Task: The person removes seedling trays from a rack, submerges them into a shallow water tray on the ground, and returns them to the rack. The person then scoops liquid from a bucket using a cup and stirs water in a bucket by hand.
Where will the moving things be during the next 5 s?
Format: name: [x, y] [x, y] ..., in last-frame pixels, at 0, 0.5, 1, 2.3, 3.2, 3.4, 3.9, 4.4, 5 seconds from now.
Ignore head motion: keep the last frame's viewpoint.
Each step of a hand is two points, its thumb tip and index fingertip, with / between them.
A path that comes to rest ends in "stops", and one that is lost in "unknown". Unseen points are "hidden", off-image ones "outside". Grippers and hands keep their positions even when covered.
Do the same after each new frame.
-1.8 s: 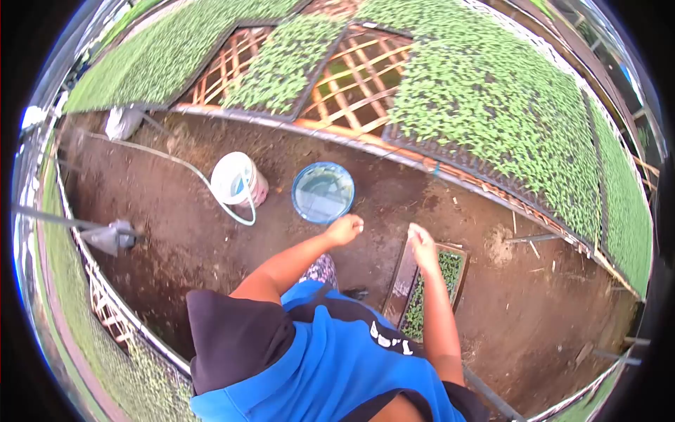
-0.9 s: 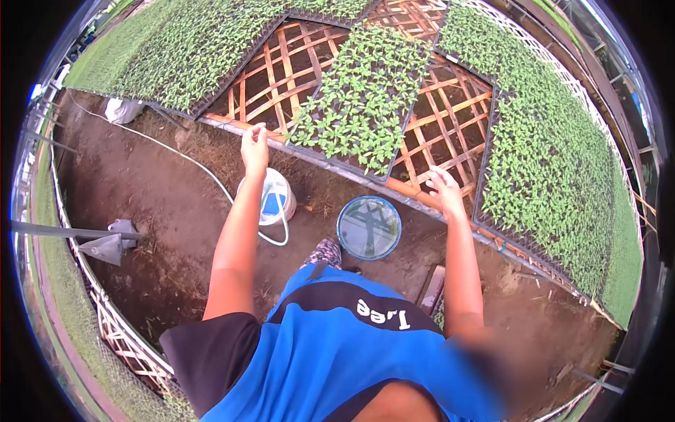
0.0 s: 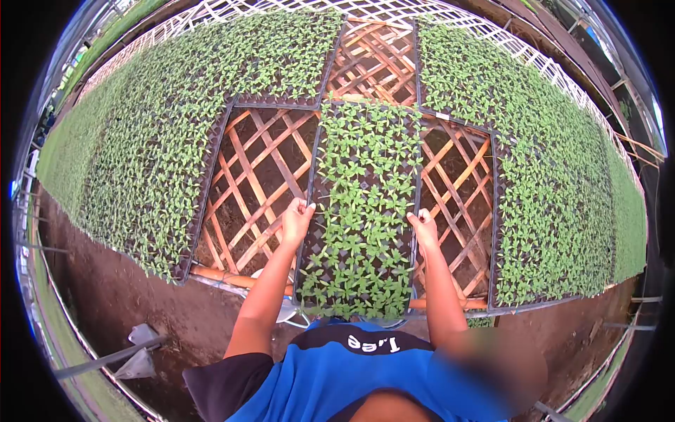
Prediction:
black seedling tray: [363, 206] [370, 139] [377, 54] [367, 54] stops
black seedling tray: [480, 322] [480, 322] [480, 322] [480, 322] [480, 322] [480, 322] [480, 322] [480, 322] [480, 341]
left hand: [313, 207]/[308, 210] [322, 135]/[319, 137] [344, 34]/[340, 34] [413, 213]/[418, 202] [479, 415]/[485, 411] [482, 411]/[487, 406] [500, 333]/[497, 330] [492, 303]/[486, 301] [487, 313]/[486, 310]
right hand: [409, 215]/[414, 221] [417, 147]/[425, 156] [410, 45]/[417, 51] [476, 247]/[484, 236] outside outside [475, 399]/[475, 398] [462, 382]/[461, 381] [472, 373]/[470, 375]

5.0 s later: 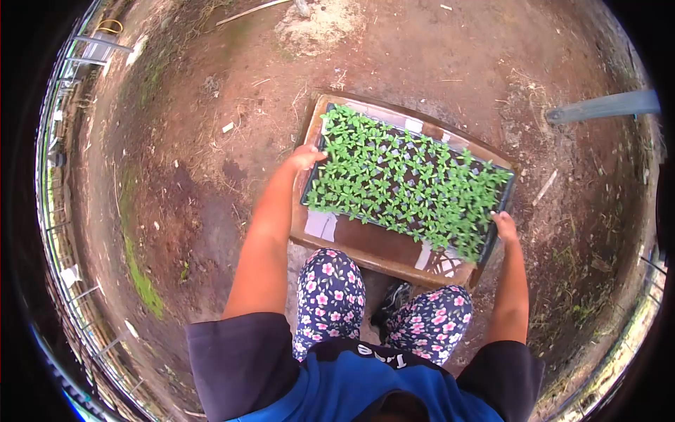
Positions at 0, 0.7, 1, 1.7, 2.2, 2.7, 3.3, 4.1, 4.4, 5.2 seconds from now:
black seedling tray: [406, 181] hidden hidden hidden hidden [89, 390] [87, 370] [97, 383] stops

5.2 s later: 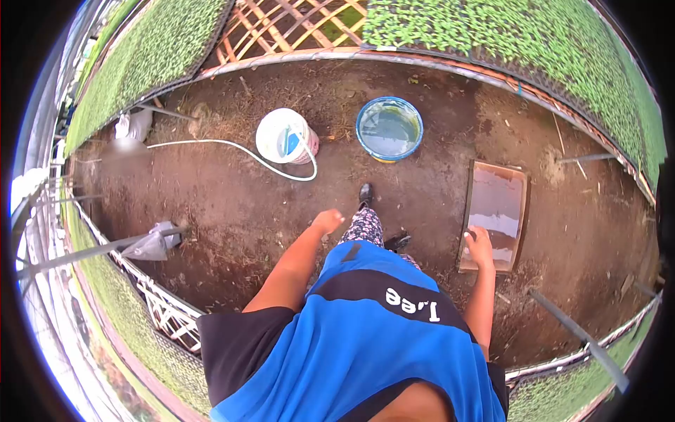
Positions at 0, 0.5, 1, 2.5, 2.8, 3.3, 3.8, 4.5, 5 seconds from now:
blue plastic scoop cup: [290, 142] [290, 142] [285, 140] [390, 125] [385, 137] [383, 134] [387, 130] [383, 147] [391, 137]
left hand: [343, 220]/[338, 219] [292, 180]/[290, 183] [259, 204]/[261, 206] [285, 171]/[286, 174] [296, 122]/[293, 116] [349, 80]/[357, 79] [368, 126]/[372, 109] [363, 136]/[366, 107] [362, 136]/[364, 108]
right hand: [468, 234]/[472, 227] [337, 156]/[340, 152] [286, 146]/[289, 144] [383, 156]/[389, 142] [389, 154]/[393, 151] [382, 140]/[386, 140] [386, 139]/[390, 138] [380, 140]/[385, 139] [388, 146]/[391, 146]

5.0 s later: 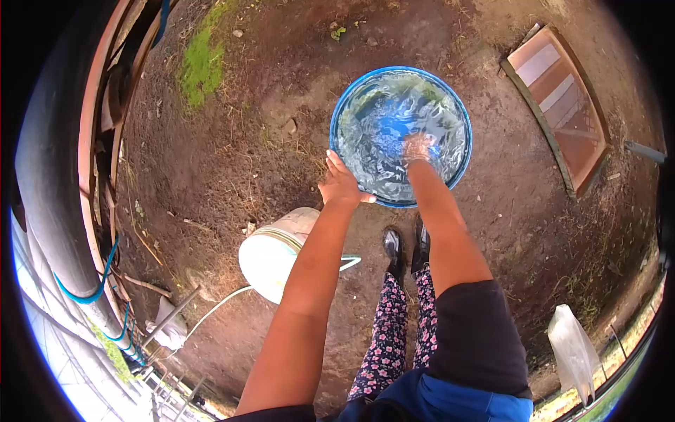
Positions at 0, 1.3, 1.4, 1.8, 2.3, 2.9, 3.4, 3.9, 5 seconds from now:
blue plastic scoop cup: [394, 131] [412, 136] [409, 143] [394, 141] [407, 140] [390, 128] [402, 152] [400, 142] [409, 142]
right hand: [406, 151]/[410, 145] [409, 167]/[414, 156] [407, 176]/[410, 163] [394, 165]/[395, 158] [405, 167]/[414, 156] [390, 150]/[395, 146] [397, 174]/[398, 161] [392, 148]/[396, 144] [396, 148]/[402, 143]

